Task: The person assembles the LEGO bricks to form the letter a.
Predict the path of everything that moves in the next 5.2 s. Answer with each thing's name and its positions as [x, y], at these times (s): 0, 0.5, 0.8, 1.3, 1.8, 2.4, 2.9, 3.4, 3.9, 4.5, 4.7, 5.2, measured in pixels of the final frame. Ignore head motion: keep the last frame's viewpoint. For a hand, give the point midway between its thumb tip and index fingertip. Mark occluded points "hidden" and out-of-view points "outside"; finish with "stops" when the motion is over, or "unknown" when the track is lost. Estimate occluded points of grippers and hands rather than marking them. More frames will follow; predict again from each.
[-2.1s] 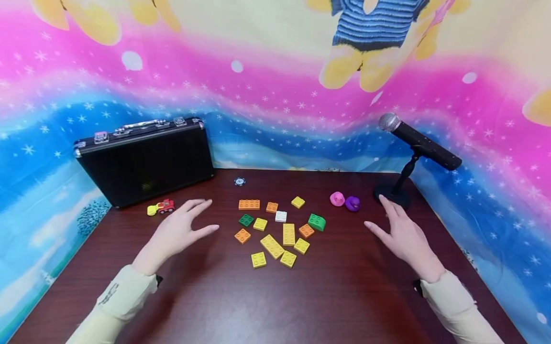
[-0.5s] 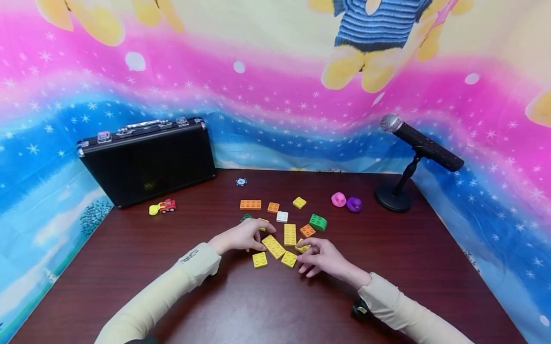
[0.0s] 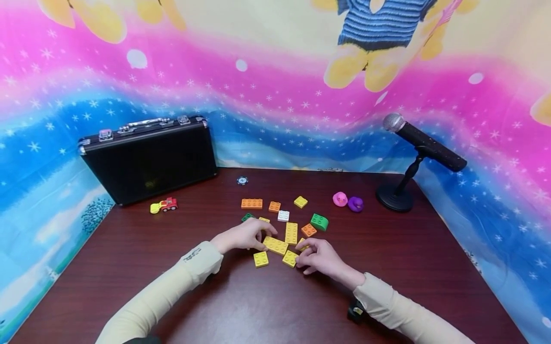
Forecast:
long yellow brick: [275, 246] [274, 246] [274, 249] [281, 257] stops
square yellow brick: [261, 259] [261, 259] [261, 259] [261, 259] [261, 259] [261, 259] [261, 259] [261, 259] [261, 259] [257, 270] [260, 269] [262, 266]
left hand: [268, 241] [265, 244] [266, 250] [272, 258] [272, 260] [272, 259] [270, 258] [270, 257] [270, 258] [252, 264] [254, 269] [255, 271]

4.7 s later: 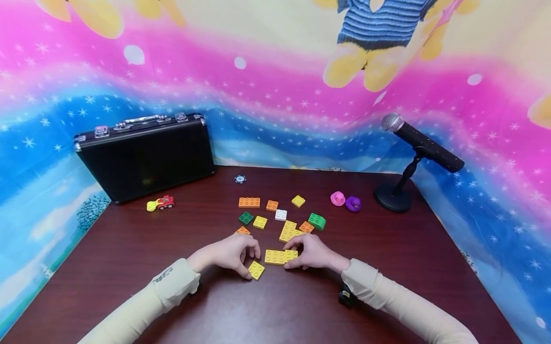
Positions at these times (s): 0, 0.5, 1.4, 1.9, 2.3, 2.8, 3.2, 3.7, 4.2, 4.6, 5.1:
square yellow brick: [256, 270] [256, 269] [267, 254] stops
left hand: [251, 268] [252, 270] [263, 256] stops
right hand: [280, 258] [280, 259] [280, 258] [280, 259] [280, 259] [280, 259] [280, 259] [288, 246] [294, 236] [293, 238] [294, 240]

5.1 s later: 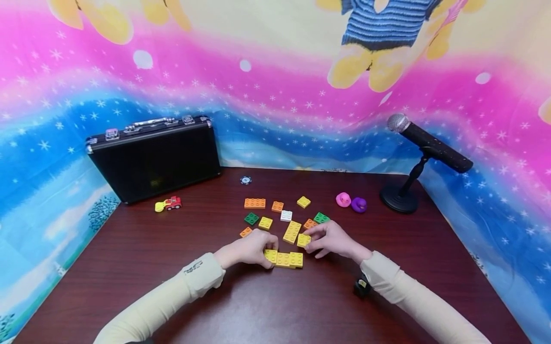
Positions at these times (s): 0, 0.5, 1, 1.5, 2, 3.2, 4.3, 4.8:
square yellow brick: [304, 241] [298, 254] stops
left hand: [269, 259] [269, 259] [269, 259] [269, 260] [268, 260] [268, 261] [248, 238] [246, 236]
right hand: [299, 241] [293, 254] [291, 257] [287, 257] stops

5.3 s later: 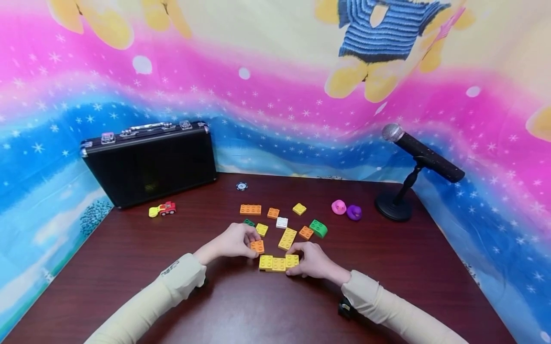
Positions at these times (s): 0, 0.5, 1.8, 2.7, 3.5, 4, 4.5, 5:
square orange brick: [257, 247] [265, 256] stops
left hand: [254, 248] [262, 258] [264, 263] [265, 263] [267, 263] [267, 263] [263, 233] [260, 226]

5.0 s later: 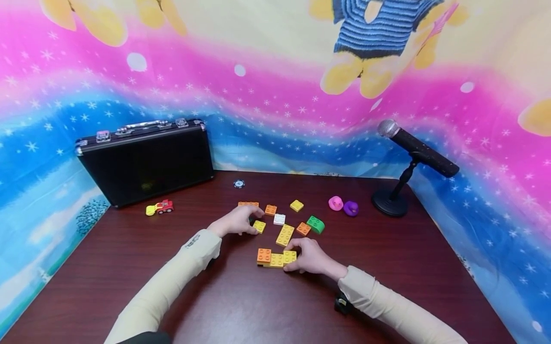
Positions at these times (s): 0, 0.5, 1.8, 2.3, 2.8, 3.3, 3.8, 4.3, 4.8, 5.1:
square yellow brick: [259, 226] [259, 231] [264, 252] stops
left hand: [258, 223] [258, 229] [263, 255] stops
right hand: [279, 261] [279, 261] [280, 262] [279, 261] [279, 261] [279, 261] [297, 237] [301, 228] [300, 231] [295, 238]

